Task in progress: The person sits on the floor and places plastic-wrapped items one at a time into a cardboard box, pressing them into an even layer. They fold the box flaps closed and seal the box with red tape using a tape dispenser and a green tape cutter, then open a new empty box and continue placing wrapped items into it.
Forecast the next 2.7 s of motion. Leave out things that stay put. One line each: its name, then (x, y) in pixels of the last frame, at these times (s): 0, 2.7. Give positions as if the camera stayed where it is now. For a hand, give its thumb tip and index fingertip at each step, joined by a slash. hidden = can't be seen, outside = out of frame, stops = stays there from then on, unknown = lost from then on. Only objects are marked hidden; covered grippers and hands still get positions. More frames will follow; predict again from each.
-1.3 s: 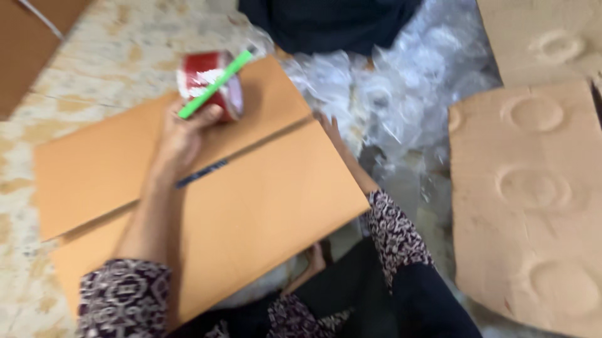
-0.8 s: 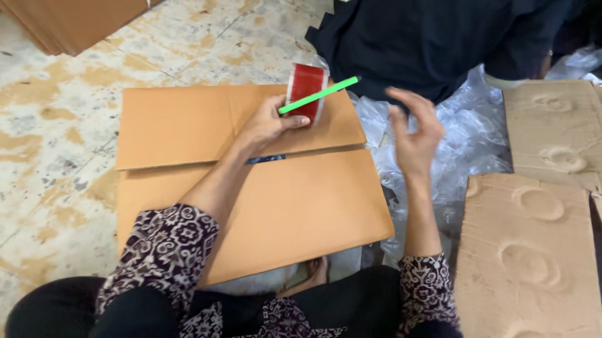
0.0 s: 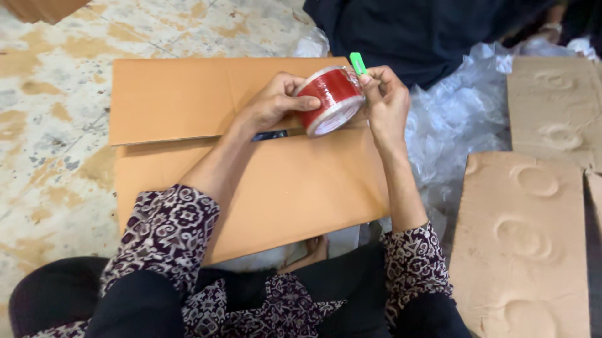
red tape roll: (330, 100) (284, 126)
green cutter knife: (358, 66) (313, 145)
left hand: (315, 103)/(324, 99) (257, 104)/(264, 96)
right hand: (365, 74)/(362, 78) (307, 151)/(310, 149)

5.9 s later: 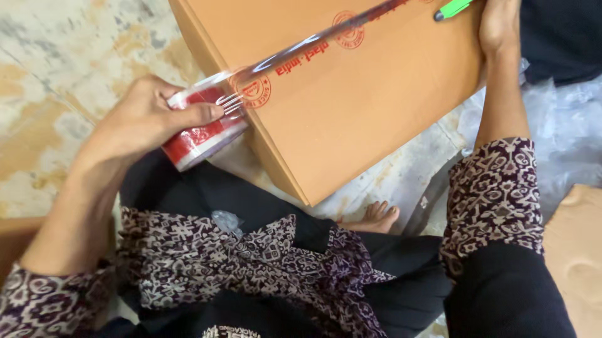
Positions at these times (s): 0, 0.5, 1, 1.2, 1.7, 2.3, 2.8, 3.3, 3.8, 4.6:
red tape roll: (205, 122) (200, 124) (226, 146) (241, 150) (329, 139) (330, 134) (321, 144) (309, 151) (302, 151) (307, 138)
green cutter knife: (453, 8) (407, 49) (335, 110) (295, 145) (384, 152) (362, 128) (354, 132) (337, 137) (327, 134) (350, 178)
left hand: (215, 116)/(210, 121) (203, 111)/(199, 118) (212, 123)/(222, 127) (231, 128)/(240, 134) (331, 124)/(334, 133) (337, 129)/(320, 120) (334, 149)/(304, 127) (321, 144)/(313, 125) (314, 133)/(309, 123) (310, 110)/(307, 104)

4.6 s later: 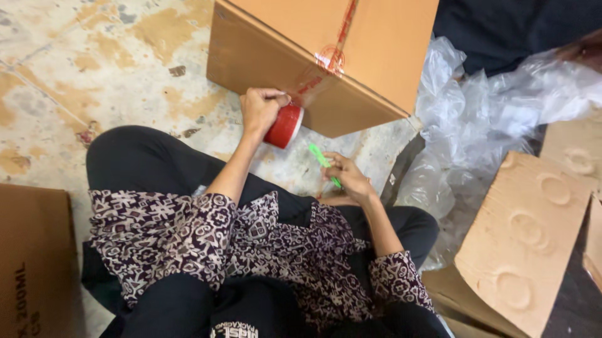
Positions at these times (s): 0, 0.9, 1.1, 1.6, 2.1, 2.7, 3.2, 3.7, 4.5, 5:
red tape roll: (283, 125) (284, 127) (286, 126) (288, 127) (288, 125) (278, 128) (274, 135) (291, 129) (335, 97) (254, 163)
green cutter knife: (325, 164) (321, 163) (320, 150) (306, 109) (348, 141) (293, 94) (315, 105) (326, 159) (357, 134) (386, 110)
left hand: (285, 97)/(282, 93) (286, 98)/(285, 96) (288, 98)/(285, 95) (288, 99)/(290, 94) (290, 98)/(288, 96) (283, 104)/(285, 103) (278, 111)/(279, 109) (299, 104)/(301, 101) (328, 73)/(334, 67) (251, 147)/(253, 143)
right hand: (323, 168)/(320, 157) (326, 169)/(315, 168) (326, 157)/(316, 153) (319, 125)/(317, 107) (354, 153)/(354, 140) (309, 104)/(302, 91) (324, 113)/(319, 113) (316, 156)/(311, 153) (307, 124)/(305, 108) (352, 103)/(341, 93)

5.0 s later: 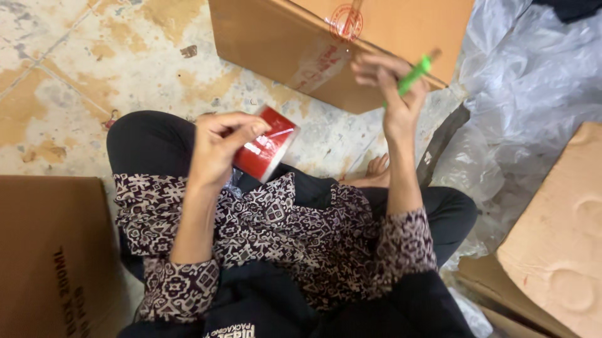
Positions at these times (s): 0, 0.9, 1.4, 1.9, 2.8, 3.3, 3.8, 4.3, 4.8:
red tape roll: (265, 144) (299, 171) (277, 186) (413, 230) (441, 207) (450, 199) (428, 182) (420, 214) hidden
green cutter knife: (413, 76) (326, 154) (307, 198) (418, 258) (414, 236) (444, 216) (430, 204) (439, 203) hidden
left hand: (260, 127)/(263, 122) (305, 150)/(310, 146) (300, 165)/(310, 130) (309, 183)/(313, 151) (203, 162)/(211, 144) (181, 144)/(190, 129) (222, 149)/(228, 138) (263, 129)/(272, 115) outside
right hand: (372, 70)/(358, 59) (330, 151)/(320, 137) (312, 194)/(303, 168) (422, 236)/(455, 224) (419, 214)/(435, 198) (458, 209)/(473, 199) (433, 191)/(448, 187) (419, 215)/(432, 211) (462, 111)/(475, 90)

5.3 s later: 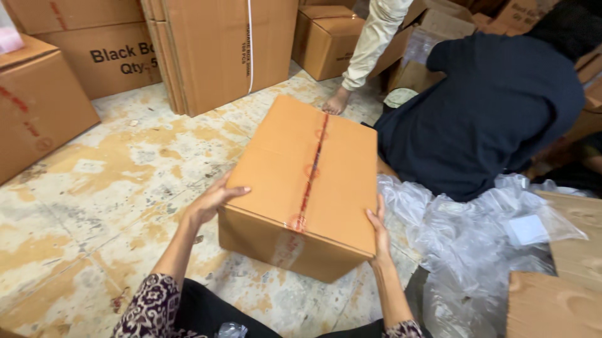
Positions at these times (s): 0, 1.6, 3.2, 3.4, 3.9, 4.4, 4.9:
orange-brown cardboard box with closed flaps: (303, 188) (346, 215) (272, 150) (289, 108) stops
open empty cardboard box: outside outside outside outside outside outside (298, 169)
left hand: (249, 189)/(246, 167) (277, 198)/(275, 177) (247, 187)/(251, 185) (240, 227)/(247, 224) (233, 288)/(234, 277) (129, 312)/(161, 294) (299, 251)/(298, 240)
right hand: (368, 214)/(377, 196) (405, 253)/(418, 234) (271, 142)/(281, 124) (213, 197)/(207, 176) outside outside (376, 289)/(367, 284)

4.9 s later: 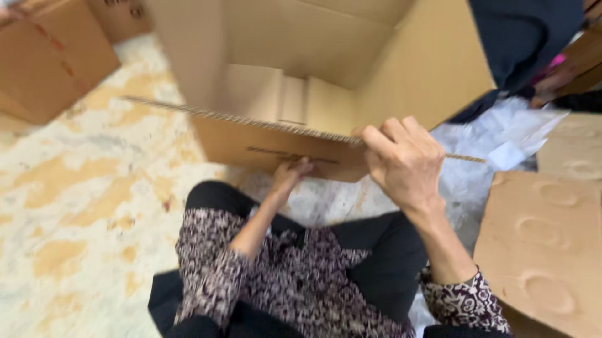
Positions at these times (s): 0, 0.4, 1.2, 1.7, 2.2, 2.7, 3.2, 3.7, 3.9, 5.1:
open empty cardboard box: (306, 84) (334, 136) (320, 121) (315, 93) (327, 114) (292, 117) (320, 124) (346, 132) stops
clear plastic-wrapped item: hidden hidden hidden hidden hidden hidden hidden (417, 219) (401, 239) (434, 238)
left hand: (310, 162)/(308, 157) (266, 234)/(302, 204) (311, 183)/(311, 157) (323, 160)/(320, 138) (310, 196)/(306, 181) (280, 191)/(276, 177) (321, 184)/(313, 169) (386, 192)/(388, 189) (406, 221)/(408, 220) (436, 259)/(437, 220)
right hand: (369, 141)/(362, 134) (361, 204)/(351, 195) (330, 207)/(326, 197) (352, 148)/(349, 141) (481, 125)/(501, 106) (356, 155)/(353, 152) (398, 157)/(393, 157) (412, 232)/(434, 220) (406, 242)/(418, 238) (449, 263)/(445, 239)

